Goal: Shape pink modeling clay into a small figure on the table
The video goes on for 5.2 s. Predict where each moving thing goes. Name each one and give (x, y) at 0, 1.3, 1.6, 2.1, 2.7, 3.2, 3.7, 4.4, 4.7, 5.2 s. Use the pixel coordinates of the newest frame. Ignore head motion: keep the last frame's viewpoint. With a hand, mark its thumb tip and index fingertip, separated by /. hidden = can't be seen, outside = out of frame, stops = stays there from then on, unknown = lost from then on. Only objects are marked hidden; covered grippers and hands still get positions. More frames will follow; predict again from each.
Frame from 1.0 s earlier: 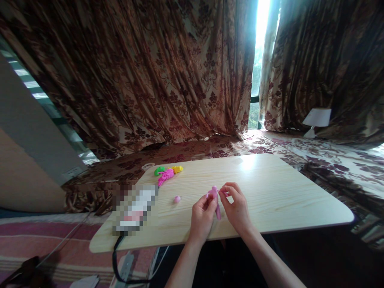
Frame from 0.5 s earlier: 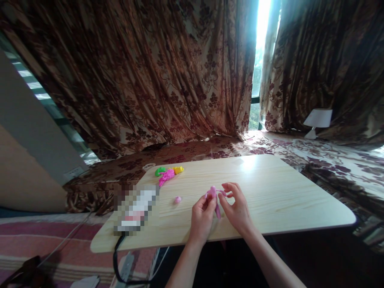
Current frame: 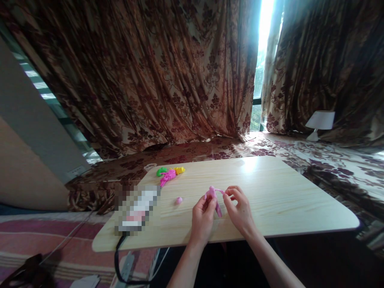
left hand: (217, 199)/(218, 197) (218, 199)/(220, 198) (217, 199)/(220, 196) (219, 200)/(219, 198) (218, 201)/(217, 202) (217, 200)/(217, 205) (218, 201)/(218, 206) (217, 201)/(218, 199) stops
right hand: (225, 195)/(224, 198) (232, 190)/(225, 193) (226, 194)/(223, 199) (223, 197)/(220, 203) (220, 200)/(219, 205) (223, 196)/(219, 202) (223, 196)/(221, 203) (222, 199)/(219, 205) (223, 199)/(219, 199) (222, 199)/(219, 204)

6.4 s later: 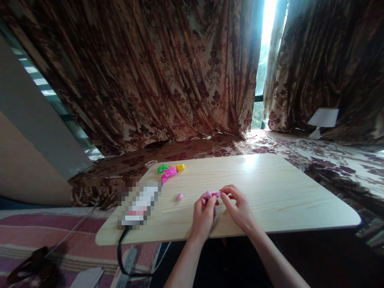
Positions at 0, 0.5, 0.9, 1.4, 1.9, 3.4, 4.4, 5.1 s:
light pink clay figure: (209, 195) (210, 196) (210, 196) (210, 196) (211, 196) (217, 195) stops

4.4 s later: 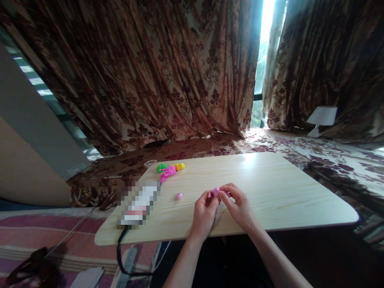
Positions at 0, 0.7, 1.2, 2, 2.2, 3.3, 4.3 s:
left hand: (220, 196)/(221, 194) (218, 195)/(221, 198) (216, 194)/(220, 205) (217, 194)/(219, 203) (217, 194)/(220, 203) (217, 193)/(220, 194) (219, 195)/(222, 196)

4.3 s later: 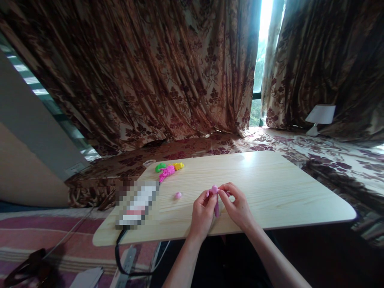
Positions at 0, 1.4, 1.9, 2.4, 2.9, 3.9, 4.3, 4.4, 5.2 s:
light pink clay figure: (215, 195) (216, 196) (215, 195) (213, 194) (212, 192) (212, 189) (212, 189) (212, 190) (213, 186)
left hand: (217, 195)/(220, 196) (217, 194)/(220, 195) (218, 195)/(220, 194) (215, 193)/(218, 195) (212, 192)/(213, 189) (213, 191)/(214, 187) (216, 193)/(216, 191) (216, 193)/(216, 193) (216, 189)/(217, 188)
right hand: (221, 192)/(218, 194) (222, 190)/(221, 195) (223, 191)/(222, 194) (228, 186)/(222, 187) (220, 192)/(215, 191) (216, 196)/(211, 194) (214, 198)/(210, 195) (215, 198)/(210, 195) (216, 199)/(214, 197)

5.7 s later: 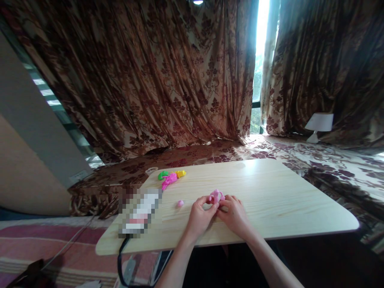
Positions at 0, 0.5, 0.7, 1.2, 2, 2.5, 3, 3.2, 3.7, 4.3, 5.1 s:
light pink clay figure: (216, 198) (212, 201) (212, 200) (213, 205) stops
left hand: (217, 203)/(217, 204) (213, 206)/(213, 209) (213, 207)/(214, 210) (214, 210)/(215, 210) (216, 213)/(215, 211) (213, 213)/(212, 216) (212, 216)/(210, 214) (212, 215)/(211, 216) (213, 213)/(213, 214) (212, 214)/(213, 215) (211, 211)/(210, 201)
right hand: (218, 210)/(216, 210) (216, 212)/(214, 212) (219, 213)/(214, 212) (218, 214)/(216, 214) (216, 205)/(215, 207) (216, 208)/(213, 206) (218, 212)/(214, 196) (218, 213)/(213, 202) (216, 203)/(213, 204) (213, 196)/(210, 201) (217, 210)/(219, 214)

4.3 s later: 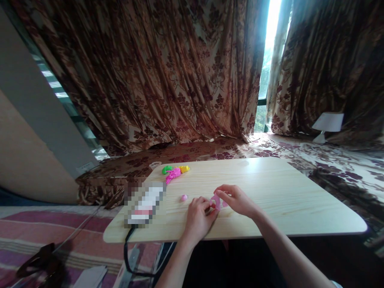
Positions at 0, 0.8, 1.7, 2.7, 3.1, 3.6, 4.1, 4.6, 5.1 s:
left hand: (216, 210)/(217, 210) (215, 206)/(215, 196) (218, 193)/(220, 195) (220, 210)/(220, 206) (219, 204)/(220, 206) (219, 206)/(218, 203) (216, 208)/(217, 208) stops
right hand: (219, 192)/(215, 196) (222, 206)/(223, 210) (225, 206)/(225, 210) (226, 207)/(224, 204) (225, 200)/(223, 203) (221, 201)/(218, 201) (220, 201)/(218, 201) (218, 207)/(220, 209) (219, 208)/(222, 209)

